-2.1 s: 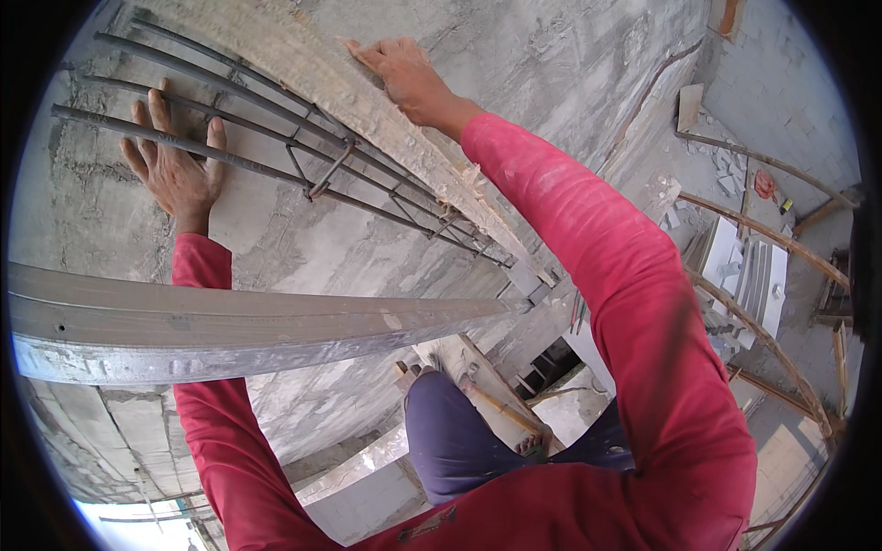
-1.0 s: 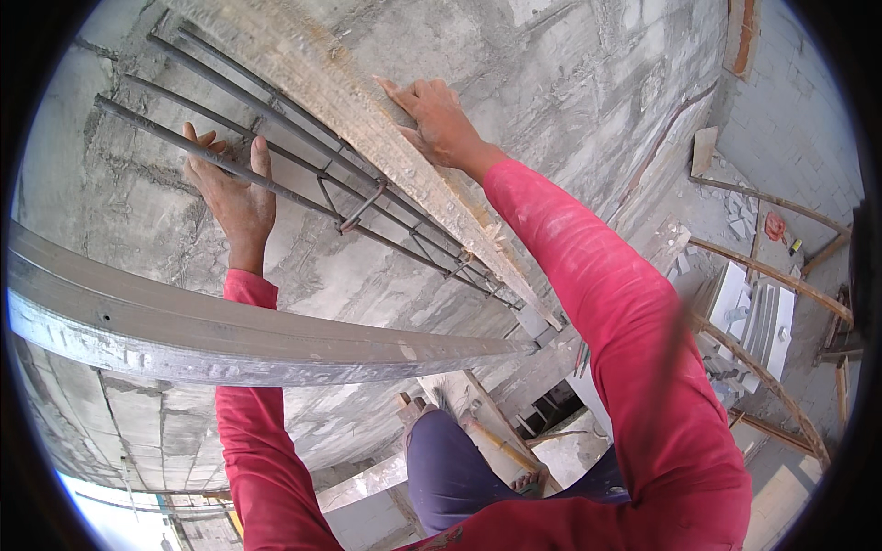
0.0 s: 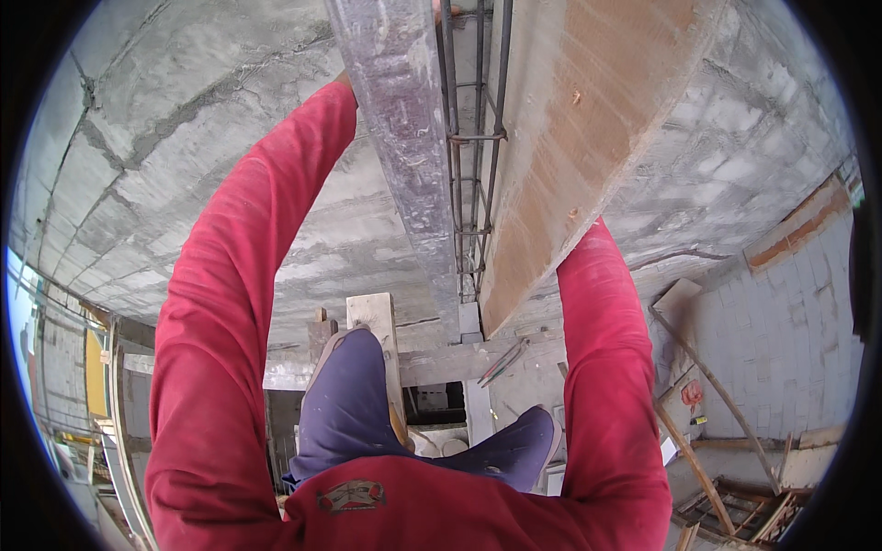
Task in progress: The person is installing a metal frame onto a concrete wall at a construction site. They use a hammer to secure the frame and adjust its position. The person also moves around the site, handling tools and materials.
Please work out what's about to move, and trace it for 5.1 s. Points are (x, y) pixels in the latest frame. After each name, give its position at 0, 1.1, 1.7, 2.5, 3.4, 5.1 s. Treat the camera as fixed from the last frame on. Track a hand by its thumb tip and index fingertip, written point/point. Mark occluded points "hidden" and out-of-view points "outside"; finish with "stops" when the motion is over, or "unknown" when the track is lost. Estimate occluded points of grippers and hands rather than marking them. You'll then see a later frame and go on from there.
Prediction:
left hand: (460, 14)/outside (462, 15)/(446, 1) (437, 20)/outside (412, 53)/outside (410, 64)/outside (324, 232)/(324, 217)

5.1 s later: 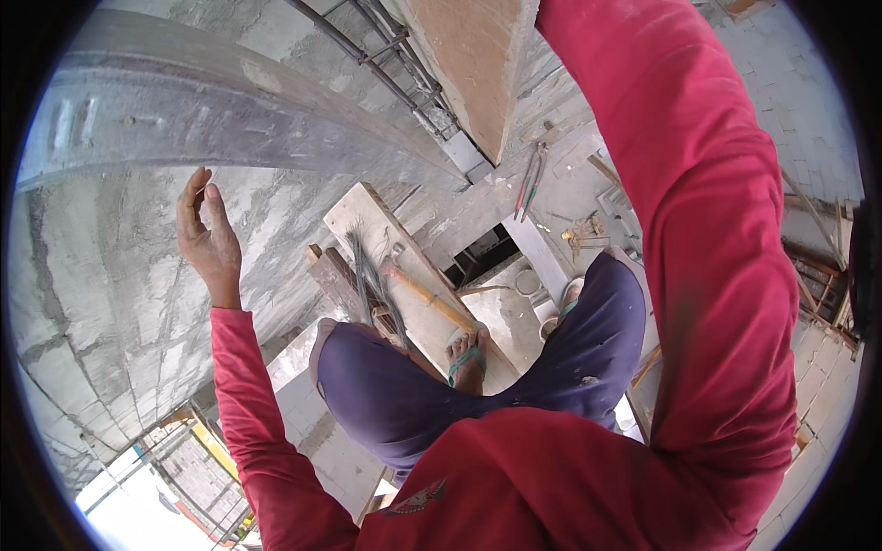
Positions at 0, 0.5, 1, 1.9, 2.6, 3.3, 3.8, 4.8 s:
claw hammer with wooden handle: (423, 291) (423, 291) (423, 291) (422, 277) (459, 240) (520, 269) (510, 276) (576, 442)
left hand: (214, 196)/(205, 180) (232, 228)/(222, 204) (370, 281)/(368, 275) (364, 271)/(361, 264) (371, 283)/(369, 278) (490, 247)/(489, 235) (485, 210)/(479, 212) (547, 436)/(556, 393)

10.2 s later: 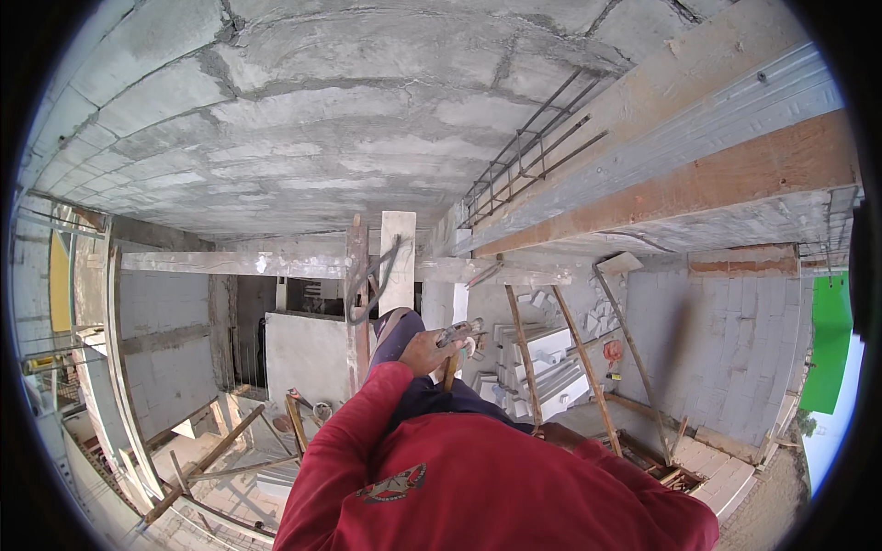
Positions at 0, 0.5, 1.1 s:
claw hammer with wooden handle: (453, 355) (494, 326) (453, 344)
left hand: (460, 345)/(455, 342) (504, 325)/(495, 329) (453, 314)/(453, 318)

